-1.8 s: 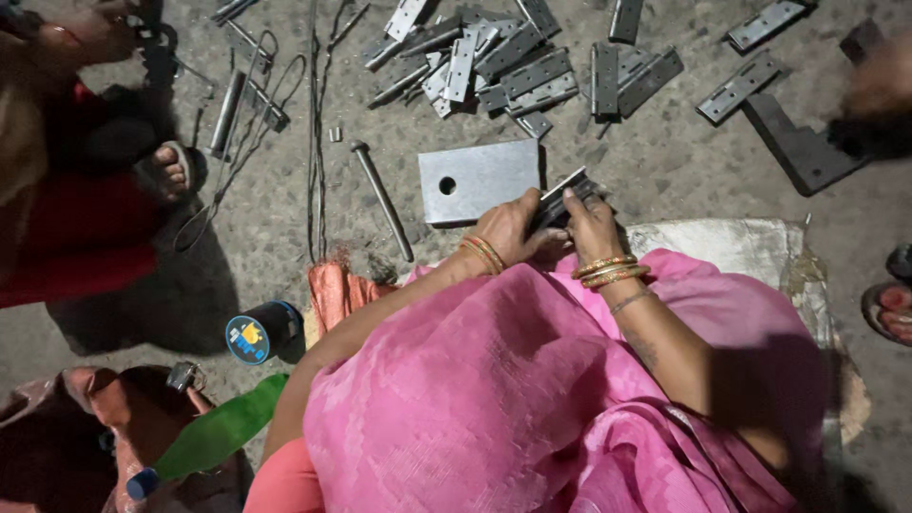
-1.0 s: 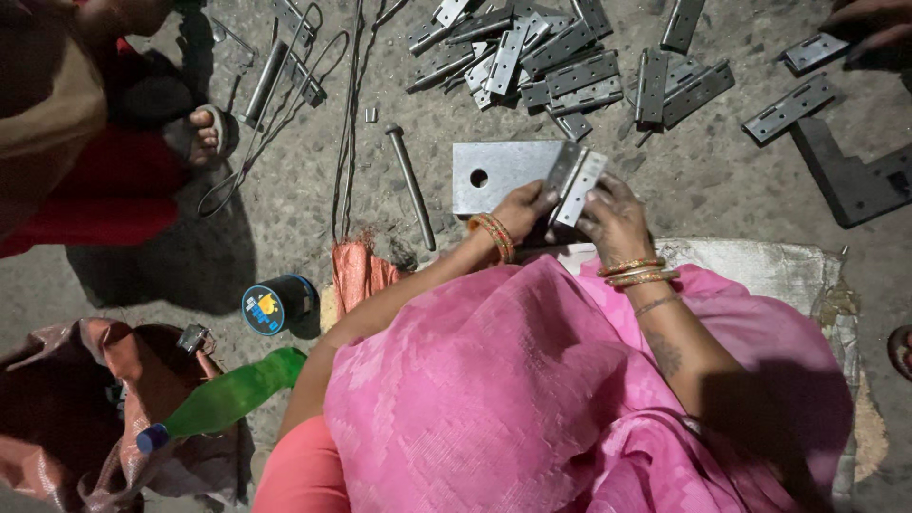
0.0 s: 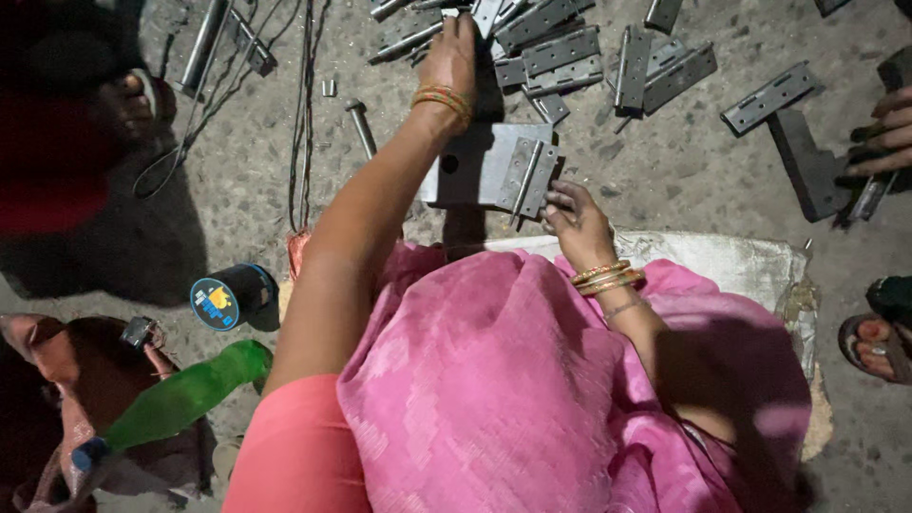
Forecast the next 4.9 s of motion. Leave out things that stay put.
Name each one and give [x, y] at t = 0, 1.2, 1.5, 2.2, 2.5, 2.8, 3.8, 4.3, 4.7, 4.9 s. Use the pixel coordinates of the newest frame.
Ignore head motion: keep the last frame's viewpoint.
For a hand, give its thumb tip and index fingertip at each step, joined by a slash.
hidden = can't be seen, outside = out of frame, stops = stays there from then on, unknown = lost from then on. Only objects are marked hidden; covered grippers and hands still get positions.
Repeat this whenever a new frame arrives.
steel butt hinge: hidden [458, 157] [457, 146] [455, 134] [552, 177] [552, 173] [537, 196] [509, 174] [527, 173] [520, 179]
left hand: [465, 43]/outside [433, 169]/[439, 138] [435, 166]/[440, 139] [438, 162]/[439, 136] [526, 207]/[528, 184] [533, 206]/[533, 188] [520, 193]/[530, 189] [496, 172]/[500, 165] [521, 208]/[509, 185] [504, 186]/[499, 177]
right hand: [546, 204]/[551, 177] [559, 189]/[561, 165] [555, 192]/[558, 167] [539, 196]/[543, 172] [541, 189]/[547, 184] [551, 186]/[556, 181] [549, 206]/[543, 195] [549, 191]/[554, 164] [543, 195]/[548, 166] [541, 198]/[547, 167]

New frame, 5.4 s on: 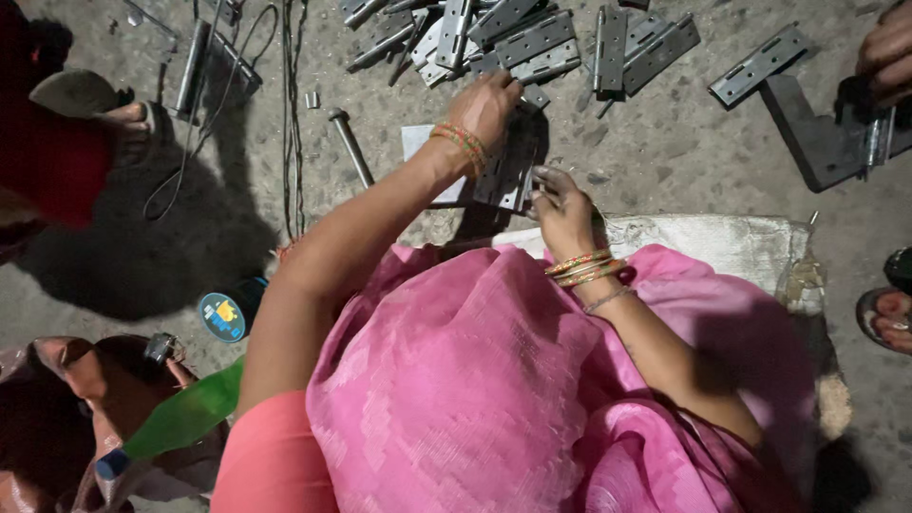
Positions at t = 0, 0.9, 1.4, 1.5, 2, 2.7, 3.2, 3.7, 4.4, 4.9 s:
steel butt hinge: [547, 63] [551, 57] [495, 65] [473, 69] [343, 24] [445, 153] [410, 101] [417, 110] [424, 125] [338, 33]
left hand: [510, 102]/[513, 94] [535, 61]/[543, 27] [487, 77]/[486, 48] [461, 79]/[465, 59] [330, 111]/[319, 74] [420, 159]/[428, 139] [397, 101]/[397, 97] [408, 115]/[400, 120] [422, 136]/[410, 139] [360, 81]/[360, 71]
right hand: [533, 190]/[535, 164] [531, 190]/[533, 165] [528, 182]/[530, 158] [525, 179]/[528, 154] [542, 176]/[543, 150] [547, 186]/[547, 159] [541, 164]/[541, 138] [544, 163]/[544, 137] [549, 175]/[550, 148] [550, 173]/[551, 148]

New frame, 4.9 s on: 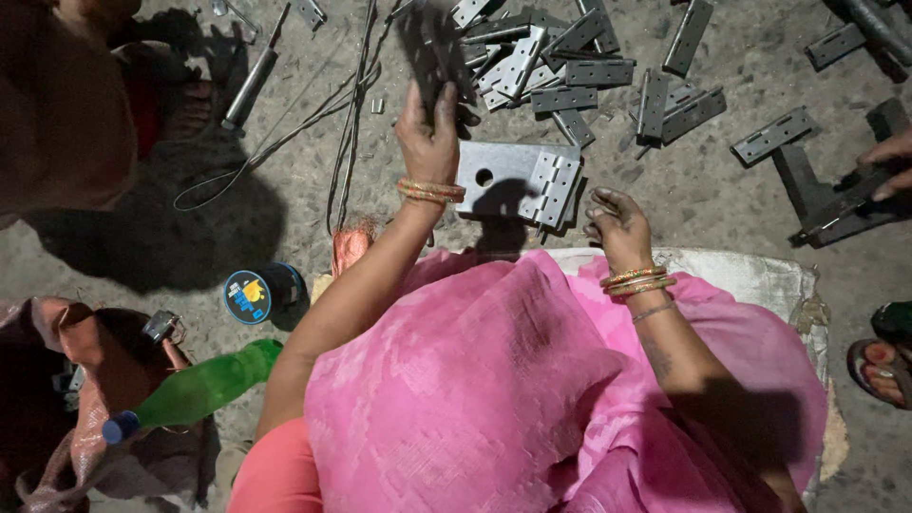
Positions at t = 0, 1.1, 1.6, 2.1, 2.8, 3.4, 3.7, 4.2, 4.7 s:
steel butt hinge: [433, 51] [580, 207] [575, 218] [522, 174] [557, 194] stops
steel butt hinge: [564, 100] [564, 100] [564, 100] [564, 100] [564, 100] [583, 94] [556, 110] [513, 75] [491, 159]
left hand: [451, 94]/[450, 86] [557, 218]/[556, 217] [553, 229]/[564, 225] [531, 200]/[517, 186] [531, 157]/[529, 142] [572, 93]/[579, 79] [547, 115]/[550, 97] [514, 108]/[515, 85] [465, 185]/[474, 155]
right hand: [594, 206]/[595, 185] [588, 208]/[588, 200] [586, 217]/[580, 207] [577, 206]/[578, 186] [583, 208]/[585, 189] [582, 216]/[582, 198] [586, 212]/[585, 193] [588, 204]/[588, 184] [586, 206]/[586, 186]

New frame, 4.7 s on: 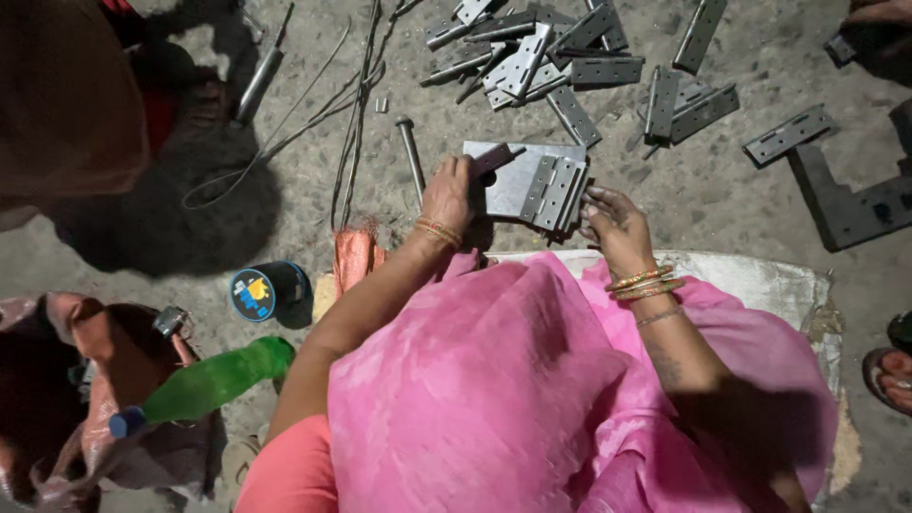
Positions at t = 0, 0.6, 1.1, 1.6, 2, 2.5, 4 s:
steel butt hinge: [492, 160] [557, 149] [602, 186] [576, 191] [586, 195] [522, 172] hidden
left hand: [464, 186]/[474, 156] [541, 166]/[539, 144] [596, 201]/[591, 182] [559, 188]/[557, 176] [558, 193]/[567, 194] [511, 174]/[505, 172] [589, 207]/[584, 194]
right hand: [588, 207]/[589, 187] [569, 189]/[571, 167] [606, 182]/[596, 184] [593, 203]/[585, 185] [609, 211]/[600, 181] [604, 192]/[605, 170] [583, 183]/[594, 187]

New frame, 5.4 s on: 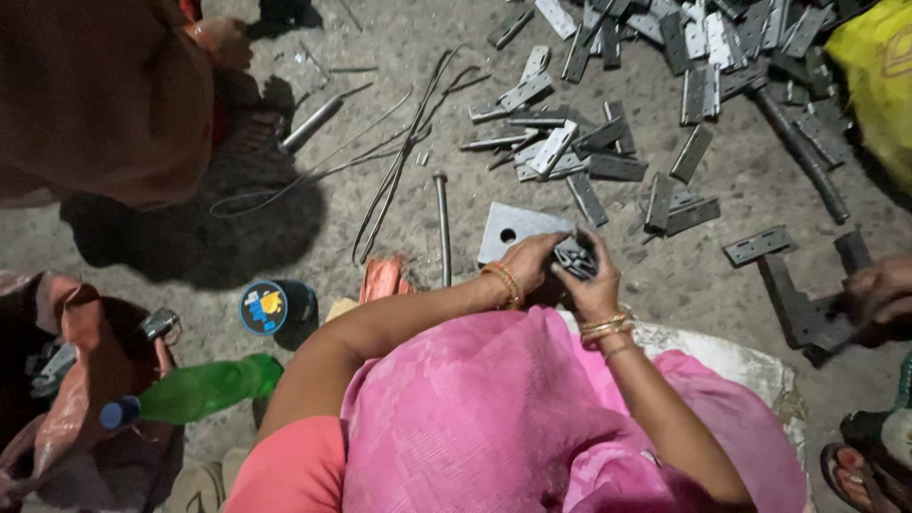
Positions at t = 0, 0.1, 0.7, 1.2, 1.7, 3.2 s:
stack of steel hinges: [576, 256] [575, 258] [571, 254] [566, 253] [556, 252] [564, 247]
long steel bolt: [443, 229] [443, 229] [438, 216] [417, 214] [507, 196] [496, 209]
left hand: [562, 271]/[571, 230] [557, 264]/[570, 224] [455, 241]/[437, 220] [427, 227]/[420, 218] [491, 220]/[494, 207] [483, 228]/[484, 214]
right hand: [552, 261]/[579, 224] [550, 261]/[568, 225] [546, 242]/[562, 228] [540, 240]/[554, 229] [532, 242]/[544, 230] [537, 240]/[552, 224]

